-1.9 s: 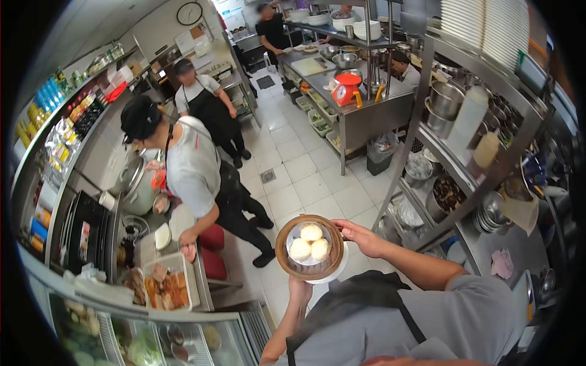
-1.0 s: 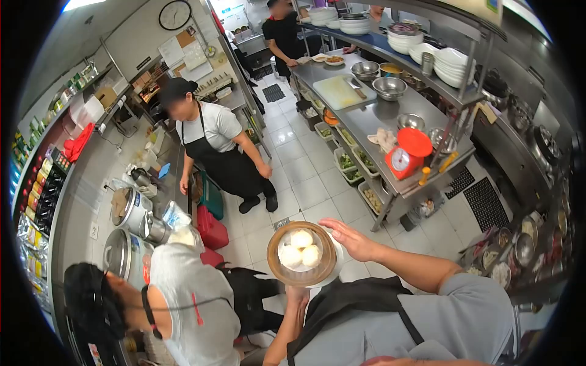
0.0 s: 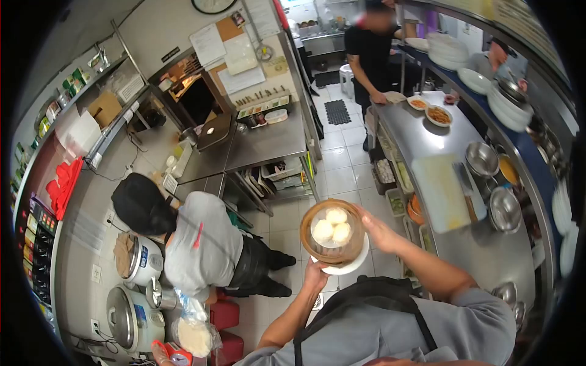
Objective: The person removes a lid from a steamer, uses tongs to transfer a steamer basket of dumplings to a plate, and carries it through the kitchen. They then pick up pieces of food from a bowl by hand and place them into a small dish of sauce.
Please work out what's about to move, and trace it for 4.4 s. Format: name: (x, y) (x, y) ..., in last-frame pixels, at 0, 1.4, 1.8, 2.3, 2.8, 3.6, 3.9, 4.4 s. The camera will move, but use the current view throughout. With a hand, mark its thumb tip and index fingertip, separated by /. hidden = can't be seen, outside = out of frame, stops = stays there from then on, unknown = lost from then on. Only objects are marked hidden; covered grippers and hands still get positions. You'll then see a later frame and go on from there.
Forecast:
bamboo steamer basket with buns: (331, 231) (256, 134) (257, 136) (271, 141) hidden hidden hidden hidden
small white plate: (342, 253) (269, 151) (271, 146) (276, 143) hidden hidden hidden hidden
left hand: (326, 264)/(322, 246) (268, 162)/(268, 163) (265, 157)/(265, 158) (317, 163)/(317, 160) (362, 147)/(362, 141) (412, 94)/(413, 91) (402, 113)/(404, 114) (405, 113)/(405, 110)
right hand: (363, 216)/(352, 206) (259, 118)/(262, 123) (292, 120)/(299, 126) (399, 165)/(395, 174) (472, 267)/(482, 272) (476, 202)/(481, 204) (443, 101)/(446, 97) (421, 109)/(426, 110)

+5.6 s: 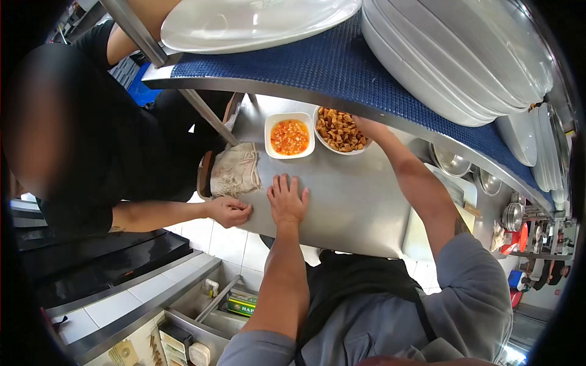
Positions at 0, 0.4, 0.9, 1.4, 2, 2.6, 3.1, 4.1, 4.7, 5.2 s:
piece of fried food: hidden hidden hidden hidden hidden hidden (293, 138) (297, 128) (330, 183) hidden
right hand: (355, 112)/(355, 107) (335, 120)/(335, 112) (343, 118)/(344, 114) (340, 126)/(339, 124) (340, 125)/(345, 126) (329, 125)/(336, 126) (302, 146)/(306, 144) (296, 130)/(301, 132) (336, 177)/(329, 181) (457, 303)/(437, 282)

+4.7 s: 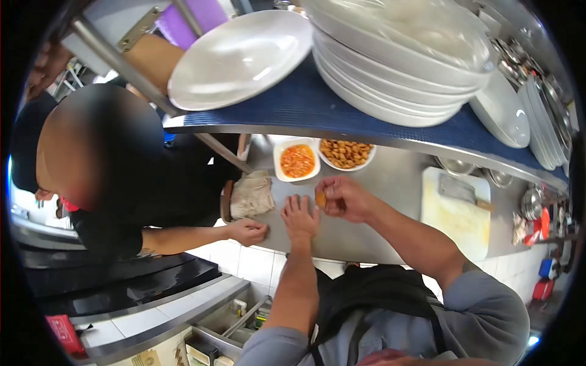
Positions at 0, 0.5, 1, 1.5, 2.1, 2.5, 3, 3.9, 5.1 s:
crumpled whitish rag: (519, 228) (519, 228) (519, 228) (519, 228) (519, 228) (519, 228) (522, 231) (525, 240) hidden
left hand: (316, 209)/(305, 198) (318, 212)/(309, 203) (315, 209)/(303, 200) (430, 301)/(428, 294) (423, 289)/(413, 284) (520, 252)/(517, 247) (523, 231)/(521, 227) (447, 343)/(442, 345) (363, 333)/(358, 335)
right hand: (324, 192)/(321, 196) (447, 299)/(425, 279) (399, 343)/(398, 344) (411, 341)/(407, 342) (427, 347)/(424, 349) (463, 335)/(461, 336) (514, 294)/(513, 293) (521, 248)/(521, 238) (435, 270)/(428, 260)

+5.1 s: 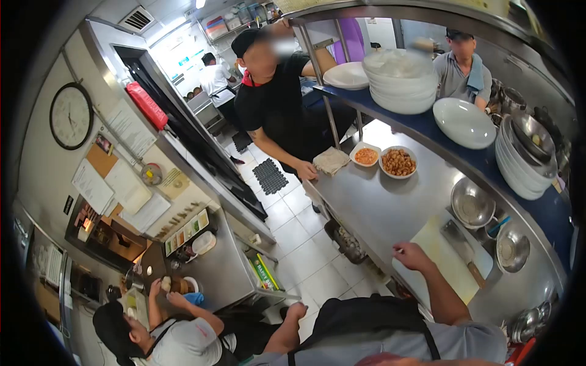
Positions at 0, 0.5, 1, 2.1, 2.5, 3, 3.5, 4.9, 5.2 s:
left hand: (309, 306)/(304, 307) (312, 223)/(309, 220) (336, 194)/(336, 185) (342, 184)/(342, 176) stops
right hand: (394, 254)/(395, 247) (363, 229)/(378, 223) (368, 215)/(381, 215) (413, 186)/(414, 189) (414, 155)/(422, 150) (415, 162)/(419, 159) (407, 157)/(417, 151) (392, 185)/(395, 189) (389, 196)/(393, 199)

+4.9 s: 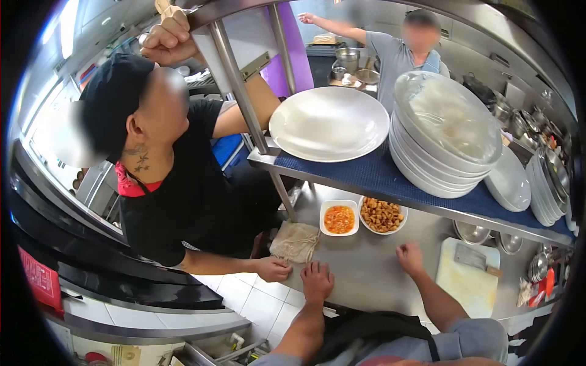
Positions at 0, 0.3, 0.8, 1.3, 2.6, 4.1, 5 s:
left hand: (331, 274)/(325, 264) (332, 274)/(326, 264) (332, 274)/(326, 264) (332, 273)/(327, 264) (332, 273)/(327, 264) (309, 359)/(304, 358) unknown
right hand: (397, 249)/(400, 250) (396, 260)/(402, 261) (396, 260)/(402, 261) (397, 259)/(402, 260) (397, 259)/(402, 260) (398, 330)/(399, 326) unknown

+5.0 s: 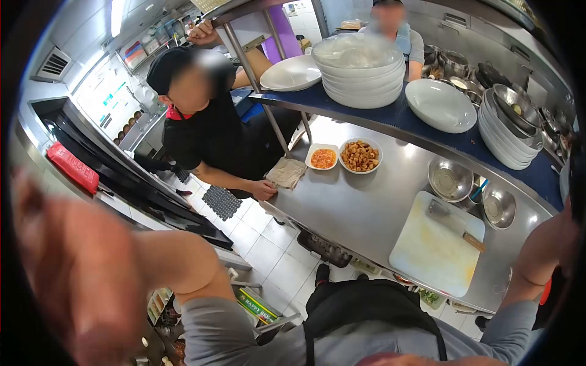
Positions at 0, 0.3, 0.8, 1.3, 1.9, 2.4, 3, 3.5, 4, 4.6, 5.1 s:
left hand: (94, 309)/(63, 270) (154, 364)/(130, 344) (136, 234)/(117, 190) (171, 168)/(158, 139) (316, 203)/(308, 198) (310, 202)/(300, 198) (310, 202)/(300, 198) (310, 201)/(301, 198) (314, 199)/(306, 193) unknown

